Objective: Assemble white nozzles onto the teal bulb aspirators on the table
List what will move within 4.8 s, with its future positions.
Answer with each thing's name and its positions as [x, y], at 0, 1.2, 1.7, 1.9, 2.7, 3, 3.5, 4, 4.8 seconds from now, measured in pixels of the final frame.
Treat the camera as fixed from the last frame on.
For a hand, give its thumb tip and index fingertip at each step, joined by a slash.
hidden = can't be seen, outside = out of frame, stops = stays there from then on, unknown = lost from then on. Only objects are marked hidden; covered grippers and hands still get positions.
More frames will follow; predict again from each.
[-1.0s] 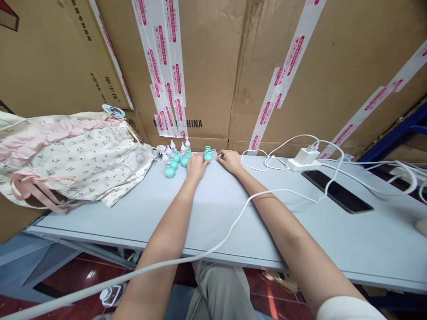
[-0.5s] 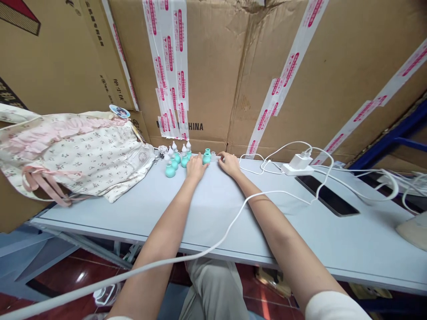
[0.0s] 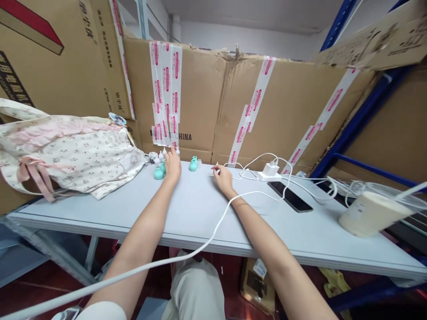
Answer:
teal bulb aspirator: [193, 165] [205, 166] [203, 161] [204, 162] [201, 162] [203, 162] [205, 163] [202, 162] [203, 158]
white nozzle: [218, 172] [212, 166] [216, 158] [215, 160] [210, 163] [212, 162] [212, 163] [209, 163] [210, 158]
left hand: [177, 158]/[174, 147] [209, 168]/[206, 166] [216, 164]/[211, 159] [215, 165]/[213, 156] [209, 163]/[209, 163] [212, 163]/[211, 161] [211, 164]/[210, 162] [209, 163]/[208, 161] [208, 159]/[207, 158]
right hand: [216, 171]/[212, 170] [209, 166]/[207, 163] [218, 157]/[214, 156] [216, 160]/[212, 158] [213, 161]/[212, 162] [214, 161]/[214, 161] [213, 162]/[213, 160] [212, 160]/[211, 160] [212, 157]/[210, 155]

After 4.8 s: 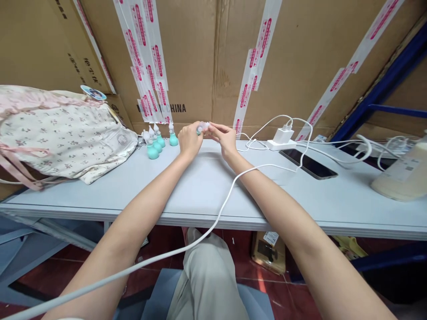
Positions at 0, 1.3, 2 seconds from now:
teal bulb aspirator: [199, 130] [197, 124] [184, 131]
white nozzle: [206, 126] [206, 115] [187, 125]
left hand: [204, 128]/[203, 128] [202, 119]/[203, 113] [185, 128]/[186, 126]
right hand: [208, 124]/[206, 123] [215, 109]/[213, 108] [198, 136]/[202, 136]

